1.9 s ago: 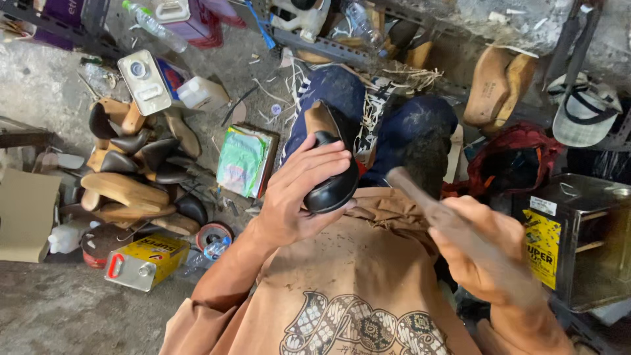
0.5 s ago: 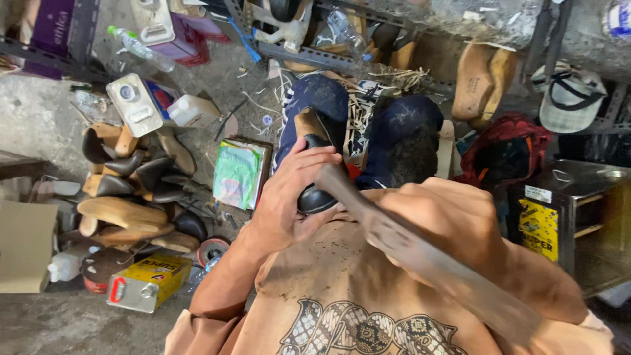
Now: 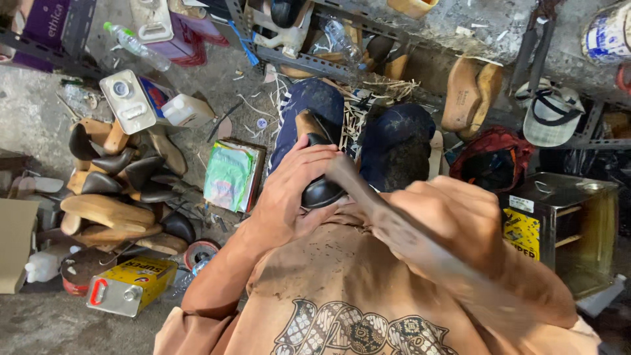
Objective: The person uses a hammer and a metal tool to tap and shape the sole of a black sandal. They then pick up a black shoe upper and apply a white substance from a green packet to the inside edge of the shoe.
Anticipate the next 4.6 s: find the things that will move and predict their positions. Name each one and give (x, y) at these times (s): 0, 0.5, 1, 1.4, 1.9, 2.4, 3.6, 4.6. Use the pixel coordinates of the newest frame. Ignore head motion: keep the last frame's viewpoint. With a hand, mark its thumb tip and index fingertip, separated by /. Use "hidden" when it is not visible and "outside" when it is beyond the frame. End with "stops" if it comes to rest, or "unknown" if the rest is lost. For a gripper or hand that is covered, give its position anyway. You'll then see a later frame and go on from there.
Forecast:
black sandal on a wooden last: (317, 163) (312, 161) (370, 154) (389, 147) (392, 142) (389, 147) stops
cobbler's hammer with wooden handle: (414, 239) (435, 168) (515, 211) (464, 192) (465, 177) (470, 178) (484, 164) (484, 192)
left hand: (346, 209)/(339, 169) (336, 204)/(328, 167) (397, 184)/(407, 127) (405, 173)/(405, 125) (404, 166)/(409, 122) (401, 174)/(407, 126) (403, 176)/(407, 135) (416, 178)/(420, 144)
right hand: (378, 224)/(387, 206) (409, 183)/(405, 215) (531, 216)/(524, 186) (431, 177)/(442, 154) (434, 162)/(439, 143) (433, 163)/(435, 149) (448, 159)/(443, 146) (448, 184)/(446, 166)

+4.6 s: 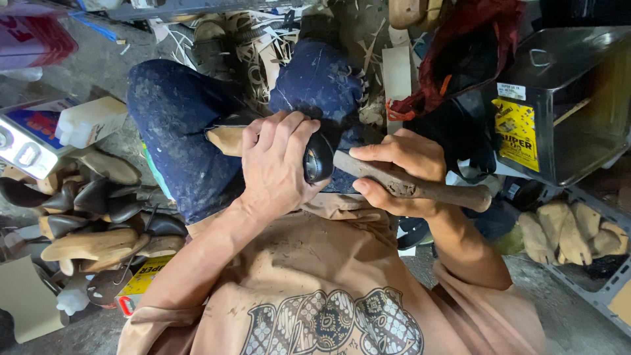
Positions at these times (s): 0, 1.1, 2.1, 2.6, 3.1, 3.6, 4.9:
black sandal on a wooden last: (281, 146) (277, 142) (260, 125) (264, 123) (262, 126) (247, 136) (115, 281)
cobbler's hammer with wooden handle: (406, 183) (410, 158) (396, 211) (362, 217) (371, 192) (382, 143) (300, 216)
left hand: (332, 166)/(318, 126) (332, 163)/(320, 126) (253, 118)/(263, 113) (257, 123)/(261, 108) (262, 124)/(261, 126) (251, 147)/(239, 128) (54, 310)/(101, 291)
right hand: (358, 185)/(353, 156) (355, 168)/(348, 148) (358, 218)/(356, 188) (316, 218)/(323, 187) (316, 200)/(309, 183) (382, 141)/(370, 151) (294, 226)/(315, 227)

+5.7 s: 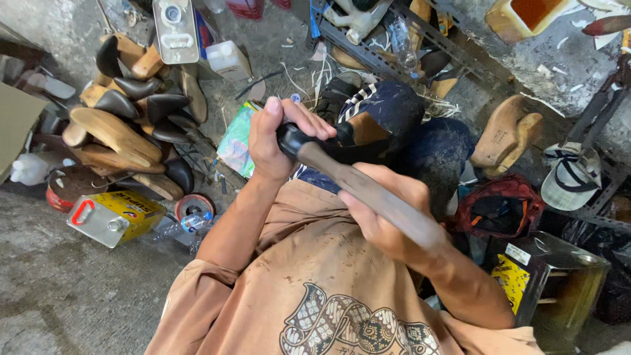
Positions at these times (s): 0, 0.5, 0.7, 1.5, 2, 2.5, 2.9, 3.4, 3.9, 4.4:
black sandal on a wooden last: (333, 140) (346, 143) (326, 153) (295, 112) (286, 117) (298, 116) (305, 122) (366, 194) (387, 194) (440, 191)
cobbler's hammer with wooden handle: (367, 192) (385, 182) (451, 167) (413, 230) (413, 230) (413, 230) (413, 230) hidden hidden hidden
left hand: (274, 103)/(312, 138) (281, 104)/(319, 141) (236, 126)/(296, 161) (262, 100)/(307, 88) (252, 104)/(292, 90) (253, 109)/(284, 96) (273, 118)/(286, 104) (356, 144)/(385, 160) (371, 148)/(401, 156) (408, 199)/(430, 125)
right hand: (352, 198)/(359, 186) (376, 182)/(375, 182) (432, 172)/(411, 200) (432, 246)/(434, 241) (420, 226)/(417, 225) (412, 225)/(410, 217) (410, 220)/(407, 218) (409, 215)/(408, 211) (412, 219)/(413, 216) (386, 260)/(390, 214)

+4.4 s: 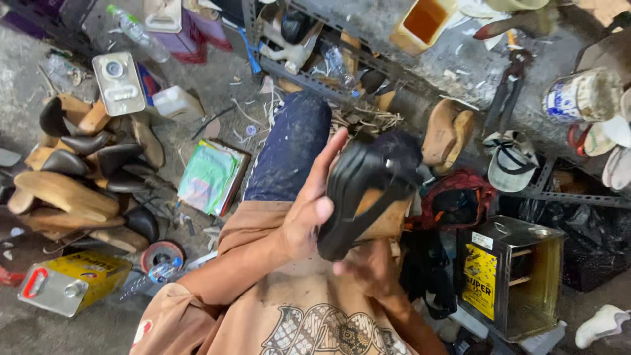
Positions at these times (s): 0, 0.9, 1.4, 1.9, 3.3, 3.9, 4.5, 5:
black sandal on a wooden last: (370, 194) (332, 222) (333, 237) (329, 230) (327, 278) (318, 244) (348, 182) (346, 169)
cobbler's hammer with wooden handle: hidden hidden hidden hidden hidden hidden (363, 236) (406, 242)
left hand: (325, 204)/(345, 137) (290, 178)/(345, 164) (306, 185)/(355, 200) (285, 184)/(334, 186) (330, 226)/(371, 226) (301, 186)/(335, 181) (356, 211)/(352, 152) (377, 196)/(381, 163)
right hand: (338, 269)/(341, 225) (342, 268)/(375, 221) (346, 278)/(374, 238) (345, 270)/(373, 226) (355, 321)/(323, 303) (358, 276)/(348, 247) (364, 244)/(374, 242) (392, 260)/(398, 266)

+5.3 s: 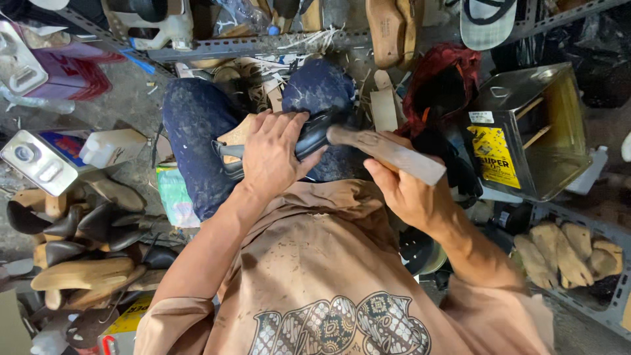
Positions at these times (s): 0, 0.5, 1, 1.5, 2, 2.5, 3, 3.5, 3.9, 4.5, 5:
black sandal on a wooden last: (279, 144) (277, 144) (275, 143) (280, 143) (286, 141) (283, 162) (271, 168) (276, 165) (265, 163) (249, 168) (233, 173)
cobbler's hammer with wooden handle: (383, 151) (329, 159) (349, 127) (380, 113) (398, 93) (411, 154) (372, 251) (333, 197) (358, 186) (360, 169) (300, 206)
left hand: (325, 150)/(308, 119) (318, 153)/(308, 121) (324, 151)/(310, 120) (327, 151)/(313, 121) (327, 154)/(315, 123) (317, 193)/(300, 157) (305, 201)/(296, 159) (313, 193)/(296, 155) (303, 193)/(282, 152) (282, 197)/(252, 159) (261, 208)/(232, 168)
right hand: (365, 162)/(375, 162) (329, 154)/(325, 145) (348, 137)/(346, 128) (366, 121)/(382, 135) (385, 115)/(383, 123) (381, 168)/(393, 187) (350, 253)/(343, 223) (325, 195)/(306, 189) (334, 195)/(324, 182) (337, 175)/(340, 159) (285, 209)/(285, 189)

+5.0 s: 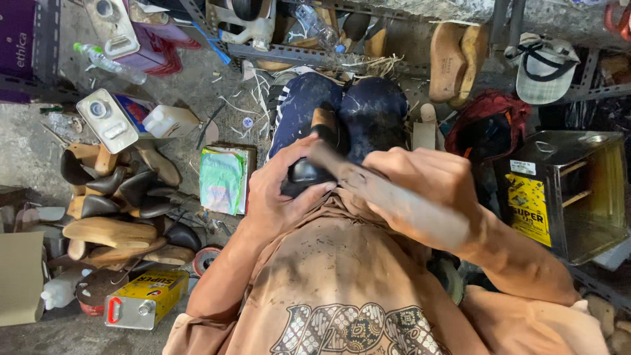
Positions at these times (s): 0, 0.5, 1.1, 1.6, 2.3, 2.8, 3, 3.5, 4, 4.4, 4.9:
black sandal on a wooden last: (315, 154) (307, 151) (304, 151) (296, 149) (291, 147) (289, 149) (290, 146) (288, 148) (286, 147) (273, 156) (324, 198)
cobbler's hammer with wooden handle: (380, 192) (373, 182) (368, 193) (368, 164) (328, 170) (321, 160) (302, 180) (319, 167) (320, 154) (393, 177) hidden
left hand: (331, 191)/(316, 149) (324, 190)/(309, 149) (317, 192)/(303, 150) (306, 183)/(289, 151) (282, 188)/(264, 159) (280, 194)/(263, 165) (277, 191)/(263, 163) (262, 190)/(247, 164) (259, 192)/(243, 168) (229, 202)/(214, 171) (236, 223)/(242, 166)
right hand: (364, 192)/(368, 174) (359, 186)/(360, 172) (340, 194)/(341, 176) (342, 172)/(346, 165) (311, 172)/(310, 165) (307, 164)/(307, 161) (295, 182)/(296, 176) (308, 169)/(310, 168) (294, 169)/(300, 161) (383, 198)/(397, 225) (408, 207)/(377, 189)

